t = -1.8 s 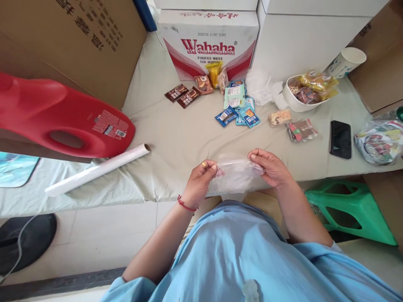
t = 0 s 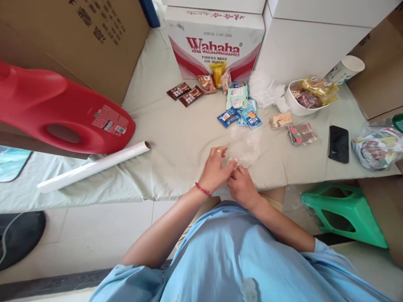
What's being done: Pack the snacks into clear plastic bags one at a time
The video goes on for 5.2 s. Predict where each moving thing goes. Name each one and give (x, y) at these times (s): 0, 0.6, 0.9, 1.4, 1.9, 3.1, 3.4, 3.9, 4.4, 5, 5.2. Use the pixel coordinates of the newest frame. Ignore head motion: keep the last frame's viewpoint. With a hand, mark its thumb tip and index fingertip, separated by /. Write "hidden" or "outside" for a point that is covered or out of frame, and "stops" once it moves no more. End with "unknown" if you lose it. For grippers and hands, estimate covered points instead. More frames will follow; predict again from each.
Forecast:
clear plastic wrap sheet: (244, 148) (234, 153) (223, 153) (201, 152) (211, 150) (207, 157) (205, 156) (206, 167) (224, 147) (221, 156) (216, 150)
left hand: (235, 161)/(229, 153) (213, 151)/(208, 152) (204, 154)/(200, 153) (171, 167)/(168, 161) (207, 136)/(210, 137) (205, 172)/(204, 149) (202, 177)/(202, 153) (165, 182)/(173, 183) (232, 155)/(232, 145) (202, 160)/(200, 168) (192, 154)/(201, 153)
right hand: (228, 180)/(219, 178) (266, 178)/(257, 175) (236, 162)/(231, 160) (229, 158)/(220, 143) (224, 160)/(207, 152) (234, 174)/(225, 170) (205, 155)/(200, 144) (210, 154)/(208, 142) (213, 152)/(207, 137) (218, 152)/(219, 136) (230, 146)/(231, 129)

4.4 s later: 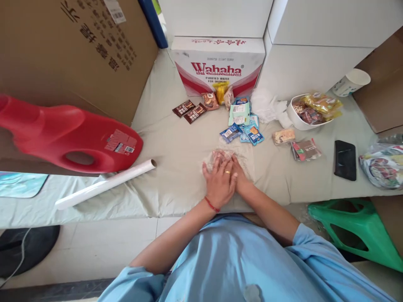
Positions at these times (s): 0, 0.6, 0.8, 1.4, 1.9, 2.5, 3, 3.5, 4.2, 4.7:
clear plastic wrap sheet: (228, 165) (224, 173) (218, 168) (224, 165) (225, 167) (222, 166) (219, 164) (218, 172) stops
beige and white snack packet: (228, 97) (228, 97) (228, 97) (228, 97) (228, 97) (228, 97) (228, 97) (228, 97) (229, 95) (224, 133)
left hand: (236, 174)/(236, 163) (206, 178)/(205, 185) (197, 172)/(205, 170) (196, 157)/(190, 147) (212, 167)/(206, 158) (204, 169)/(196, 161) (195, 160)/(195, 158) (207, 161)/(207, 148) (204, 169)/(201, 154) (204, 168)/(202, 154)
right hand: (217, 169)/(211, 154) (222, 170)/(223, 153) (233, 165)/(234, 147) (216, 177)/(207, 166) (215, 179)/(214, 151) (210, 181)/(210, 155) (210, 177)/(208, 159) (224, 161)/(227, 148) (224, 105)/(232, 96) (228, 136)/(224, 131)

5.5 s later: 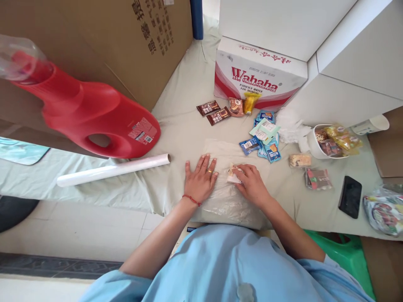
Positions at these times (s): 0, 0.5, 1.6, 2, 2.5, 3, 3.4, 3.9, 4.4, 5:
dark blue snack packet: (249, 146) (249, 146) (249, 146) (246, 146) (255, 144) (270, 142) (228, 176) (228, 178) (228, 178) (232, 179)
left hand: (216, 173)/(216, 159) (215, 173)/(216, 159) (215, 173)/(215, 159) (215, 176)/(214, 162) (209, 177)/(213, 164) (210, 178)/(213, 164) (210, 178)/(213, 164) (210, 177)/(213, 165) (210, 177)/(213, 164) (192, 196)/(207, 188)
right hand: (235, 182)/(230, 170) (229, 186)/(222, 174) (273, 151)/(269, 143) (251, 151)/(243, 143) (254, 146)/(254, 138) (269, 142)/(268, 139) (230, 172)/(225, 167) (229, 184)/(223, 170) (230, 186)/(224, 171) (250, 218)/(245, 214)

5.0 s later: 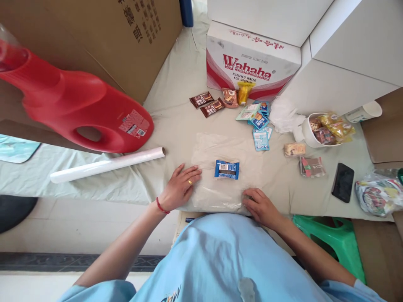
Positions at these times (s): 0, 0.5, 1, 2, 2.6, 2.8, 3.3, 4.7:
clear plastic wrap sheet: (225, 174) (225, 162) (227, 158) (224, 156) (225, 163) (221, 162) (223, 166) (228, 169)
dark blue snack packet: (227, 169) (227, 169) (227, 169) (227, 167) (228, 168) (222, 168) (219, 167) (219, 171)
left hand: (189, 187)/(204, 180) (195, 177)/(197, 177) (199, 159)/(197, 165) (223, 172)/(231, 165) (224, 172)/(230, 167) (219, 175)/(227, 170) (204, 163)/(207, 161) (197, 168)/(205, 159)
right hand: (246, 206)/(241, 203) (250, 172)/(249, 173) (253, 161)/(250, 160) (233, 152)/(230, 151) (231, 154)/(229, 155) (229, 171)/(221, 170) (220, 175)/(219, 177) (218, 179)/(212, 177)

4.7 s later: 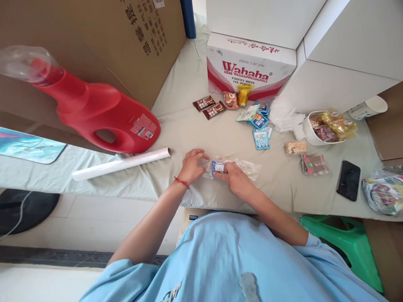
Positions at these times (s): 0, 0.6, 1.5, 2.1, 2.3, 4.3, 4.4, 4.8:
clear plastic wrap sheet: (229, 168) (226, 167) (232, 166) (233, 166) (232, 164) hidden hidden (330, 152)
dark blue snack packet: (220, 169) (219, 169) (222, 169) (227, 166) (228, 164) hidden hidden (329, 152)
left hand: (200, 167)/(207, 159) (206, 172)/(206, 174) (220, 172)/(223, 172) (228, 183)/(233, 168) (229, 181)/(234, 168) (241, 178)/(239, 179) (241, 179)/(239, 180) (239, 181)/(240, 181)
right hand: (220, 177)/(214, 176) (220, 177)/(213, 176) (223, 176)/(218, 180) (245, 167)/(249, 162) (241, 164)/(241, 167) unknown

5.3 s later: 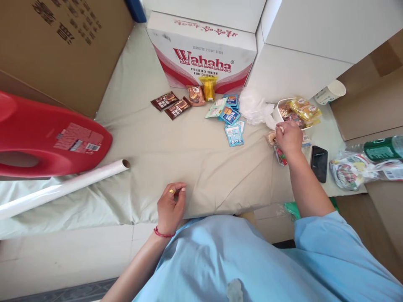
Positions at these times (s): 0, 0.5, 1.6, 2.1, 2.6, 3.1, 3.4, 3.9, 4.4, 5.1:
crumpled clear plastic wrap: (272, 120) (255, 149) (216, 179) (211, 182) (207, 187) (203, 186) (206, 188) (207, 194) (205, 194) (209, 170)
left hand: (183, 188)/(187, 187) (194, 191)/(194, 189) (210, 181)/(210, 183) (204, 181)/(198, 171) (198, 179)/(199, 187) (192, 175)/(197, 187) (193, 179)/(193, 187) (204, 189)/(206, 189) (207, 182)/(206, 185) (183, 182)/(181, 183)
right hand: (273, 130)/(272, 128) (264, 145)/(265, 151) (224, 178)/(224, 175) (220, 178)/(224, 178) (217, 178)/(224, 182) (216, 182)/(216, 175) (221, 174)/(222, 175) (211, 181)/(215, 184) (209, 190)/(214, 194) (245, 166)/(247, 167)

